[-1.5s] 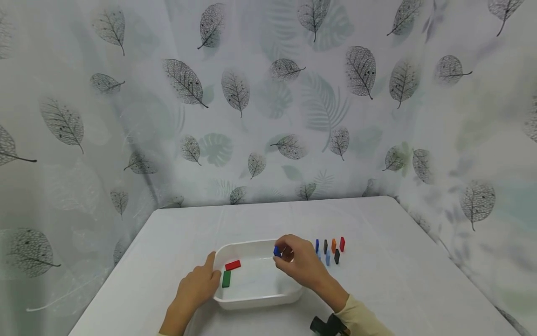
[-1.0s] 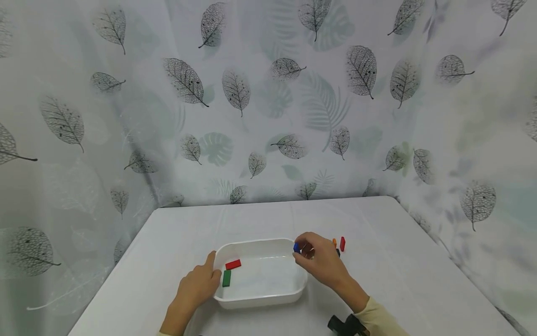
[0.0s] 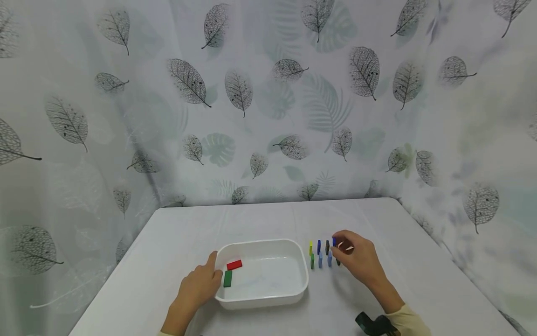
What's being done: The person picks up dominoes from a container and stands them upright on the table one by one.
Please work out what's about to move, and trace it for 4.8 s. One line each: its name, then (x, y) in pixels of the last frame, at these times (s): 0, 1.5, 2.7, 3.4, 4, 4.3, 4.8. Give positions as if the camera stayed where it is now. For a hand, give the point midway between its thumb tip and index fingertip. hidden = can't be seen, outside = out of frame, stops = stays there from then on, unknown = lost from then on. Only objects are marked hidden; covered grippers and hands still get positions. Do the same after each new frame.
dark blue domino: (335, 242) (347, 246) (348, 252) stops
right hand: (335, 244) (348, 248) (349, 254) (350, 255) (343, 244) (327, 241) (297, 241)

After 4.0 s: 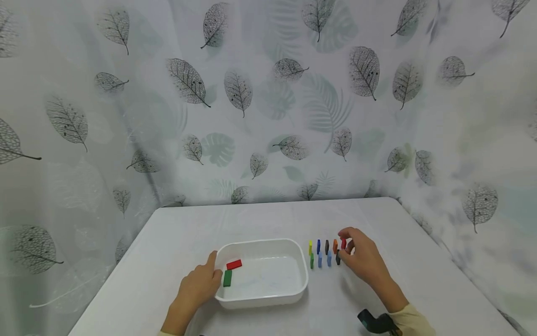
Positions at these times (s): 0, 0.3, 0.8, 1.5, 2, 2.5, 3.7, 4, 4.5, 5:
red domino: (234, 264) (234, 264) (234, 264) (234, 264) (234, 264) (233, 265) (239, 272) stops
right hand: (342, 243) (326, 241) (296, 241) (261, 254) (244, 263) (236, 269) (245, 277) stops

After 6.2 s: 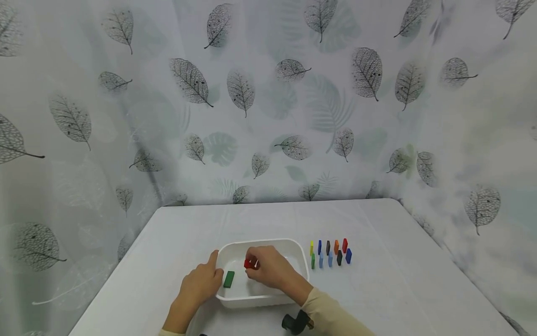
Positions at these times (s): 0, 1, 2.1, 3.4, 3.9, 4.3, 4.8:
red domino: (249, 264) (257, 258) (274, 256) (300, 254) (307, 254) (312, 256) (314, 262)
right hand: (249, 269) (257, 264) (274, 261) (299, 259) (306, 259) (311, 260) (314, 266)

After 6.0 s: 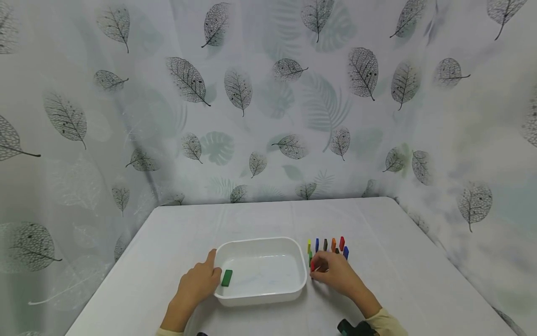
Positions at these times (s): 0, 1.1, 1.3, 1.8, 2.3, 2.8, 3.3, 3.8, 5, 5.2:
right hand: (313, 273) (316, 271) (317, 268) (305, 255) (273, 254) (247, 262) (236, 268) (235, 272) (234, 286) (233, 284)

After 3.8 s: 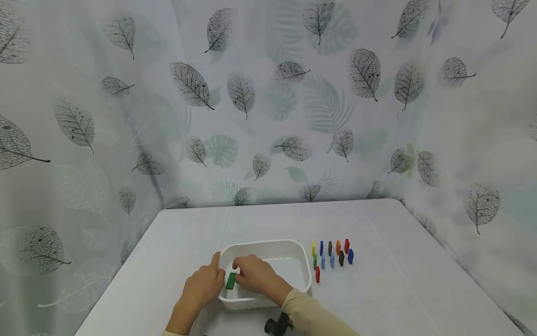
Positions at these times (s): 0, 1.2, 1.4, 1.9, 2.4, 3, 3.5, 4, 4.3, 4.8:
green domino: (231, 281) (234, 283) (234, 283) (234, 281) (237, 279) (240, 275) (243, 268) (247, 266) (252, 265) (259, 263)
right hand: (238, 274) (238, 287) (237, 286) (237, 285) (240, 284) (242, 280) (244, 274) (246, 272) (250, 271) (259, 268)

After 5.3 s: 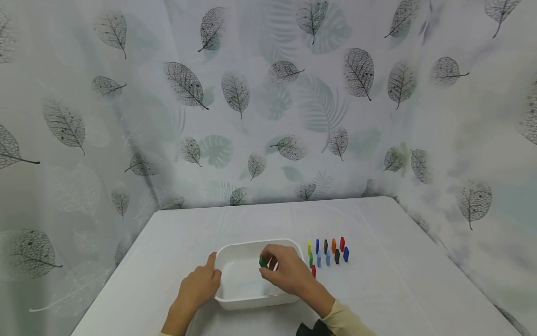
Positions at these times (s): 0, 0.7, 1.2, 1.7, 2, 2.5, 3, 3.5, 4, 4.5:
green domino: (263, 261) (278, 260) (290, 256) (302, 252) (308, 254) (316, 252) (318, 254) (319, 257) (321, 262) (321, 264)
right hand: (263, 266) (278, 265) (290, 261) (301, 256) (307, 257) (316, 254) (319, 258) (321, 260) (321, 265) (322, 268)

